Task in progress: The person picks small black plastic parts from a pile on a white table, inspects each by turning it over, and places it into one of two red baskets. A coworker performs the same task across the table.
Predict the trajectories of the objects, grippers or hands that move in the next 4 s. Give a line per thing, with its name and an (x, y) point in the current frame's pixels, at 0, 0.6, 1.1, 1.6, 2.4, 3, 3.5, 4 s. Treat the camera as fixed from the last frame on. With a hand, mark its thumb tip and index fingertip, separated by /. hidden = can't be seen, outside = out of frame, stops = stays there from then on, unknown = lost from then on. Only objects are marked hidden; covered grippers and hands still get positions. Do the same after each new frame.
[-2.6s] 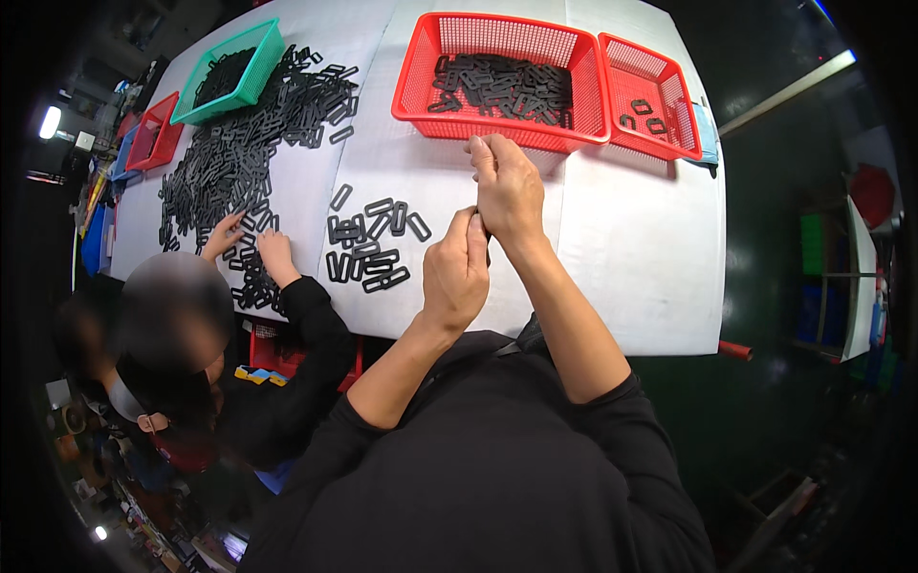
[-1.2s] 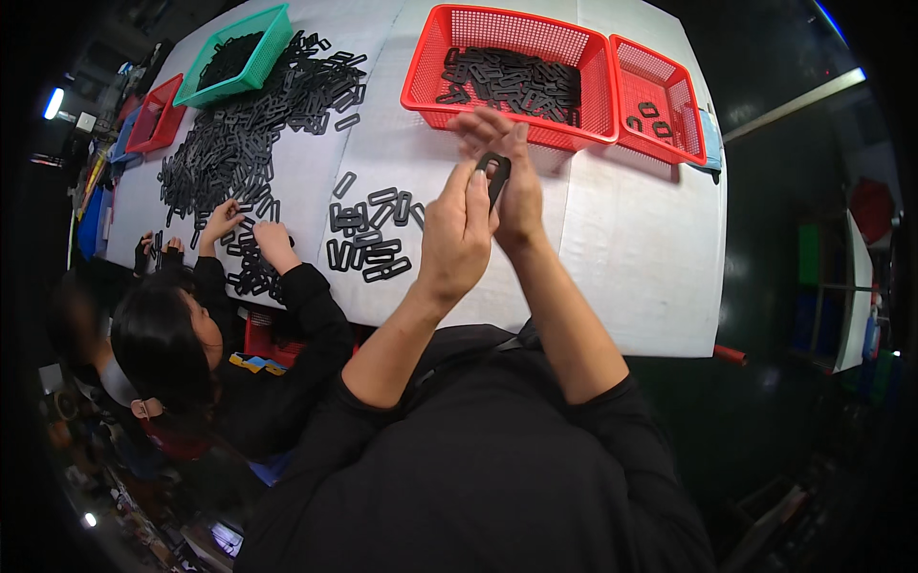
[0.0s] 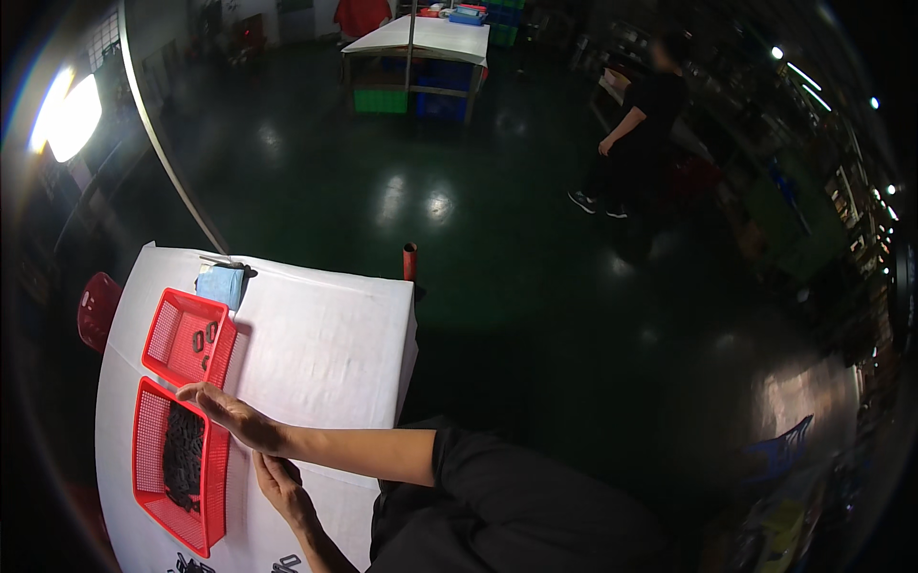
black plastic slotted buckle: hidden (279, 464) (234, 485) hidden hidden hidden hidden hidden
left hand: (261, 451)/(269, 437) (259, 459)/(270, 452) (231, 491)/(237, 478) (185, 470)/(183, 477) (296, 567)/outside (286, 567)/(282, 566) (244, 547)/(239, 537) (252, 528)/(238, 522)
right hand: (203, 398)/(182, 403) (191, 407)/(174, 418) (190, 437)/(196, 455) (225, 438)/(230, 445) (268, 460)/(275, 467) unknown

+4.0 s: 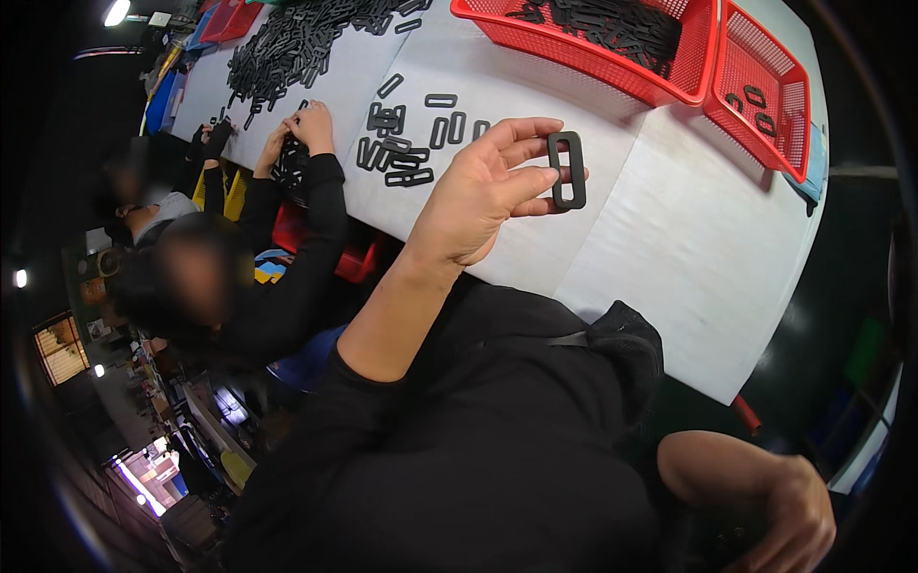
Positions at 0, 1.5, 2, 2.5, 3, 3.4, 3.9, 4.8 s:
black plastic slotted buckle: (567, 170) (596, 206) (594, 191) (622, 184) (685, 230) (670, 237) (657, 247) (639, 240)
left hand: (555, 169)/(561, 127) (609, 177)/(610, 182) (586, 155)/(603, 169) (621, 182)/(621, 198) (599, 156)/(630, 172) (609, 178)/(627, 180) (605, 181)/(619, 181) (619, 179)/(630, 171)

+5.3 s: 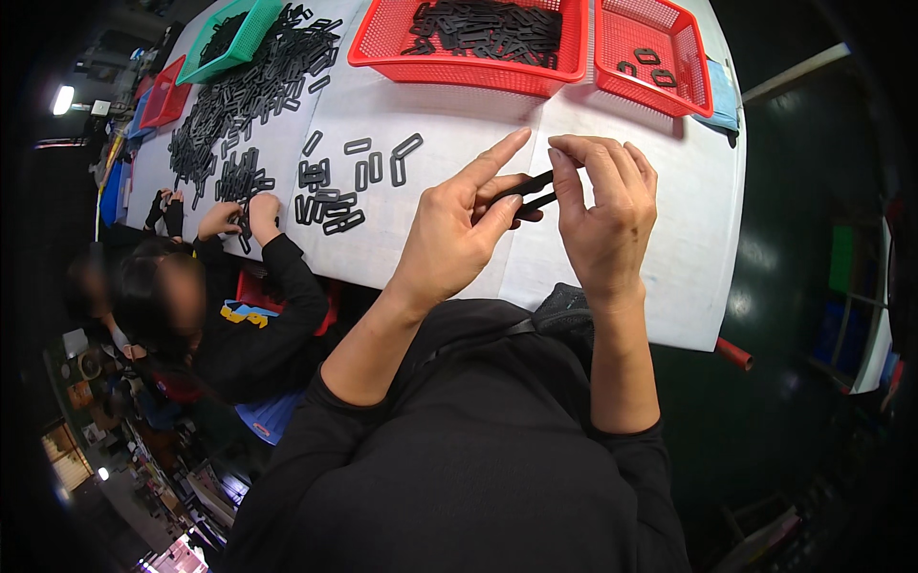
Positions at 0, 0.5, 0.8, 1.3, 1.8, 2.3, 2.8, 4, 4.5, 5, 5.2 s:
black plastic slotted buckle: (522, 196) (523, 205) (523, 208) (536, 213) (549, 260) hidden hidden hidden hidden hidden hidden
black plastic slotted buckle: (407, 146) (407, 146) (407, 146) (407, 146) (407, 146) (407, 146) (407, 146) (407, 146) (405, 143) (483, 166) (492, 192)
left hand: (514, 202)/(522, 137) (515, 208)/(535, 143) (515, 211)/(539, 145) (524, 215)/(536, 159) (572, 223)/(580, 227) (658, 273)/(649, 281) (675, 279)/(666, 277) (497, 48)/(488, 46) (412, 149)/(404, 141) (477, 159)/(495, 174) (481, 182)/(505, 191)
right hand: (559, 155)/(564, 147) (554, 155)/(560, 147) (560, 157)/(566, 156) (583, 157)/(586, 154) (622, 117)/(625, 114) (722, 241)/(712, 239) (730, 253)/(731, 250) (607, 145)/(612, 141) (558, 162)/(556, 159) (541, 151)/(525, 154) (536, 162)/(517, 165)

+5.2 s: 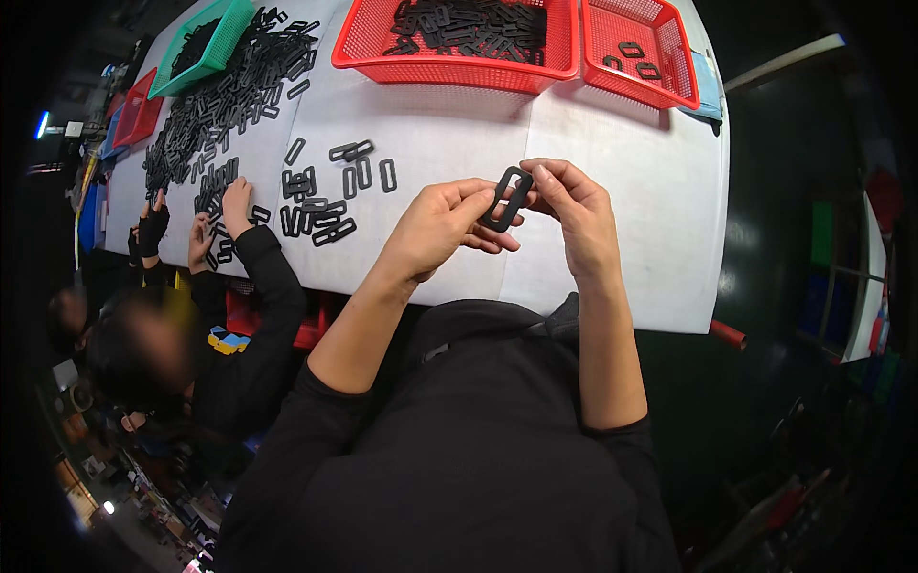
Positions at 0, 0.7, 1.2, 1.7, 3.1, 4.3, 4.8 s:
black plastic slotted buckle: (506, 199) (502, 221) (509, 203) (502, 193) (506, 228) (539, 216) (544, 235)
left hand: (491, 188)/(513, 196) (478, 203)/(506, 213) (491, 204)/(498, 192) (490, 196)/(496, 191) (504, 224)/(507, 232) (534, 190)/(540, 212) (542, 201)/(548, 210)
right hand: (545, 166)/(524, 168) (526, 212)/(515, 185) (528, 207)/(511, 204) (551, 198)/(538, 186) (551, 173)/(551, 154) (592, 100)/(554, 95) (638, 132)/(572, 66)

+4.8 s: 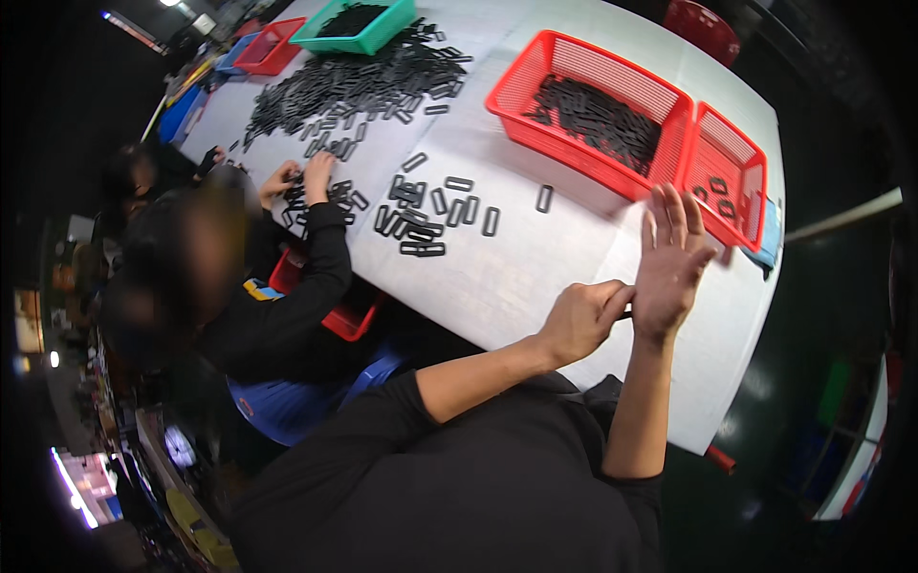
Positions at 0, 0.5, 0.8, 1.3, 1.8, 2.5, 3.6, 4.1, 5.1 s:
black plastic slotted buckle: (624, 312) (617, 289) (601, 256) hidden hidden (614, 303) (652, 321) (667, 123) hidden
left hand: (628, 287)/(626, 296) (615, 263)/(608, 282) (599, 242)/(593, 263) (606, 264)/(598, 283) (605, 258)/(596, 279) (614, 278)/(601, 297) (670, 302)/(651, 316) (665, 124)/(658, 115) (542, 219)/(546, 203)
right hand: (716, 255)/(684, 193) (692, 255)/(661, 188) (664, 263)/(636, 186) (672, 246)/(647, 171) (666, 246)/(645, 170) (696, 223)/(670, 163) (704, 277)/(705, 280) (701, 337)/(688, 338) (672, 328)/(662, 324)

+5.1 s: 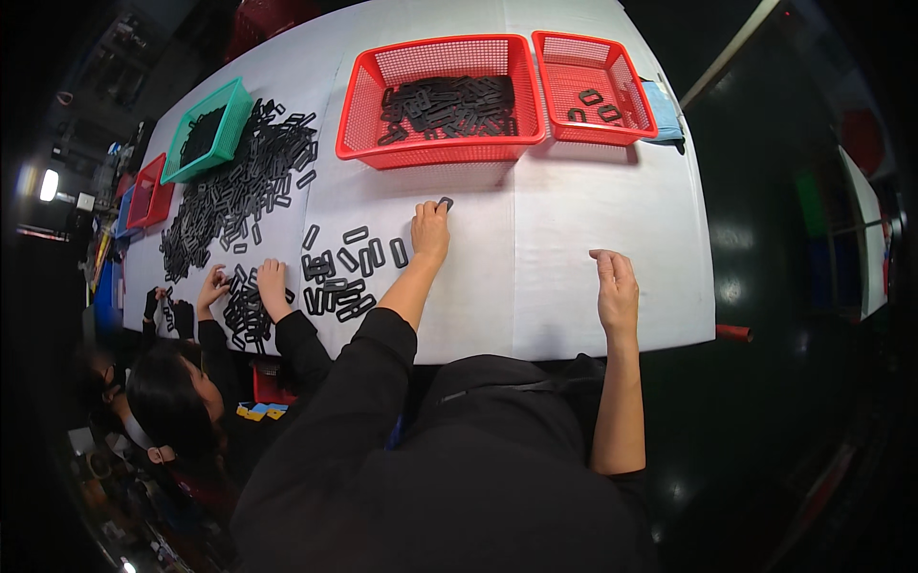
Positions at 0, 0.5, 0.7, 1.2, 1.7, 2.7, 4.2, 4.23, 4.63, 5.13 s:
black plastic slotted buckle: (443, 208) (488, 241) (488, 240) (492, 244) (487, 247) (483, 243) (502, 254) (499, 253) (508, 262) (504, 244)
left hand: (445, 220)/(442, 205) (481, 233)/(483, 229) (479, 234)/(484, 227) (476, 241)/(486, 233) unknown
right hand: (605, 254)/(595, 254) (509, 225)/(506, 218) (512, 223)/(505, 217) (516, 239)/(511, 214) (501, 239)/(500, 223) (503, 253)/(492, 271) (499, 189)/(499, 180) (496, 193)/(496, 184) (531, 181)/(520, 183) (508, 184)/(507, 176)

